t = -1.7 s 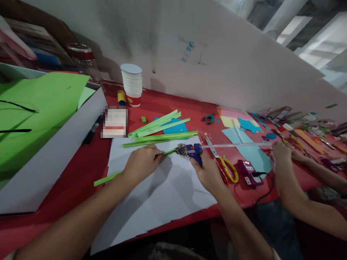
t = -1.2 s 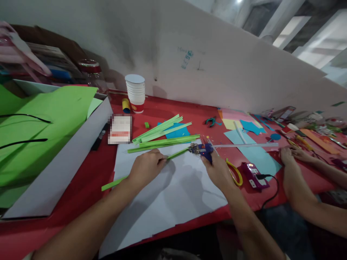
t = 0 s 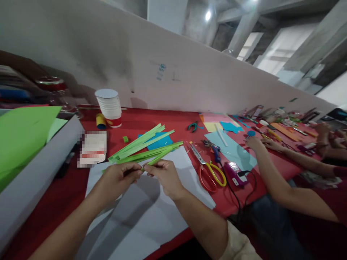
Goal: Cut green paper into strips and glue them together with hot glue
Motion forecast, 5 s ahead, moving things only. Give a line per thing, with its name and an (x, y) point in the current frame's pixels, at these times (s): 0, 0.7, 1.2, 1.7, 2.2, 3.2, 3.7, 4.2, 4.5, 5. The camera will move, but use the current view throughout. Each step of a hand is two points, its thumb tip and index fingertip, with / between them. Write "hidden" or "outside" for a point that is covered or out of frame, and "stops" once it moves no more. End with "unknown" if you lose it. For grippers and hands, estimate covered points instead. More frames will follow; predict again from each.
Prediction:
blue hot glue gun: (214, 149) (214, 149) (214, 149) (214, 149) (214, 149) (214, 149) (214, 149) (212, 147) (205, 147) (200, 154)
green paper strip: (138, 170) (120, 169) (133, 167) (135, 174) (138, 181) (142, 150) (152, 154) (140, 170) (140, 173) (142, 174)
left hand: (144, 171)/(142, 176) (132, 166)/(131, 170) (135, 168)/(135, 172) (141, 172)/(140, 177) (139, 159)/(135, 162) (123, 155)/(119, 153) (146, 170)/(153, 159) (141, 171)/(148, 166) (140, 172)/(148, 169) (141, 174)/(148, 173)
right hand: (143, 166)/(144, 168) (173, 137)/(173, 140) (159, 148)/(161, 152) (148, 158)/(152, 165) (140, 162)/(139, 170) (161, 150)/(162, 148) (149, 155)/(149, 165) (217, 154)/(218, 152) (209, 151)/(210, 150) (197, 166)/(196, 162)

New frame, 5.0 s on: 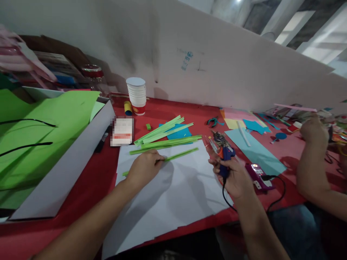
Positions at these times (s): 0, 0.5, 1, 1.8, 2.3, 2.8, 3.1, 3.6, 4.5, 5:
blue hot glue gun: (224, 149) (193, 164) (189, 162) (199, 156) (206, 151) (202, 154) (199, 155) (199, 154) (228, 146) (228, 146)
green paper strip: (162, 161) (161, 161) (161, 161) (158, 163) (159, 162) (159, 163) (159, 163) (160, 163) (162, 143) (165, 144)
left hand: (161, 161)/(167, 161) (159, 162)/(165, 161) (159, 161)/(165, 161) (160, 162)/(165, 161) (161, 161)/(165, 161) (160, 162)/(165, 161) (160, 162)/(165, 162) (161, 162)/(165, 162) (153, 147)/(157, 145) (154, 147)/(160, 148)
right hand: (218, 161)/(217, 157) (194, 171)/(192, 175) (190, 169)/(188, 169) (198, 163)/(199, 160) (206, 158)/(208, 157) unknown

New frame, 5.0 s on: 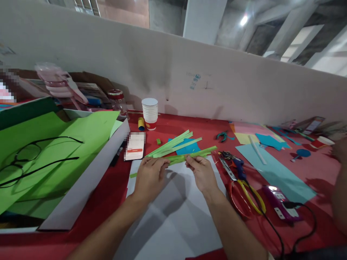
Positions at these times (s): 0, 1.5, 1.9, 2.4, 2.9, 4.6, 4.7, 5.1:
green paper strip: (175, 161) (172, 161) (168, 158) (168, 160) (180, 155) (167, 165) (165, 163) (167, 168)
left hand: (164, 163)/(169, 164) (171, 157)/(166, 158) (162, 155)/(160, 156) (165, 158)/(161, 158) (149, 152)/(144, 152) (140, 160)/(137, 159) (140, 160)/(144, 161) (161, 164)/(167, 162)
right hand: (187, 156)/(187, 160) (189, 157)/(189, 163) (191, 158)/(189, 159) (194, 154)/(194, 155) (197, 152)/(195, 149) (187, 159)/(189, 156) (186, 160)/(188, 157) (185, 162)/(187, 159)

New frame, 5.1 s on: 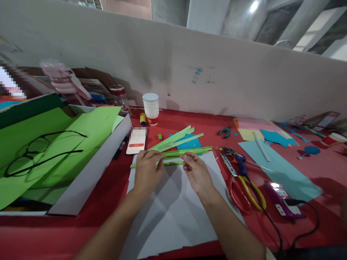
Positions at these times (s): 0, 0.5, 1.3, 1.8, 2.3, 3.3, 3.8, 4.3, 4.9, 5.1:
blue hot glue gun: (237, 158) (237, 158) (237, 158) (237, 158) (237, 158) (237, 158) (235, 160) (222, 166) (199, 175) (197, 174)
green paper strip: hidden hidden hidden (178, 157) (175, 162) (155, 181) stops
left hand: (160, 158)/(166, 156) (164, 165)/(169, 166) (157, 157)/(160, 157) (165, 162)/(168, 161) (174, 168)/(179, 159) (172, 172)/(178, 171) (168, 174)/(173, 171) stops
right hand: (183, 156)/(187, 154) (185, 155)/(186, 154) (175, 171)/(172, 166) (186, 153)/(185, 155) (180, 159)/(179, 158) (240, 162)/(242, 161) (235, 161)/(240, 166) unknown

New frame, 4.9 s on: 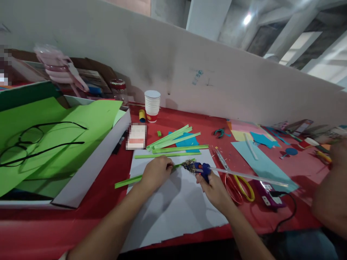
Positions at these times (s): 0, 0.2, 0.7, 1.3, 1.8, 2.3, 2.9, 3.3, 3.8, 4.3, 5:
blue hot glue gun: (199, 169) (197, 169) (202, 166) (204, 164) (194, 167) (224, 156) (231, 157) stops
green paper strip: (156, 173) (156, 173) (153, 175) (154, 175) (153, 176) (155, 175) (155, 162) (161, 161) (160, 160) (158, 155) (175, 147)
left hand: (169, 167)/(173, 169) (169, 167)/(173, 169) (169, 167)/(173, 169) (169, 168)/(174, 169) (165, 173)/(171, 169) (166, 171)/(171, 169) (166, 156)/(170, 158) (169, 158)/(171, 160) (167, 157)/(168, 159) (158, 156)/(165, 155) (177, 153)/(176, 160)
right hand: (197, 174)/(196, 176) (196, 173)/(194, 174) (200, 171)/(201, 172) (200, 168)/(204, 170) (191, 171)/(194, 173) (221, 156)/(223, 167) (193, 156)/(194, 153) (179, 152)/(181, 156) (186, 151)/(187, 153) (203, 146)/(202, 146) (174, 160)/(171, 165)

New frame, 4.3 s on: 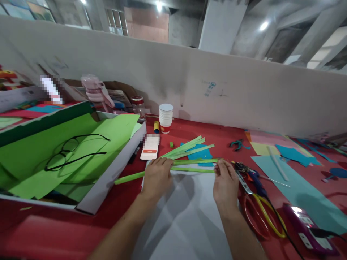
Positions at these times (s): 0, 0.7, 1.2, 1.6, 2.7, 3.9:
blue hot glue gun: (250, 176) (250, 176) (250, 176) (250, 176) (258, 170) (209, 184)
green paper strip: (169, 168) (186, 161) (169, 153) (189, 179) (177, 181) (175, 182)
left hand: (169, 168)/(176, 168) (188, 168)/(187, 175) (174, 157)/(170, 162) (191, 184)/(184, 187) (175, 182)/(177, 181) (175, 183)/(177, 182)
right hand: (216, 161)/(215, 161) (184, 174)/(182, 180) (176, 194)/(177, 205) (191, 173)/(190, 187) (247, 185)/(249, 175) (210, 194)/(212, 191)

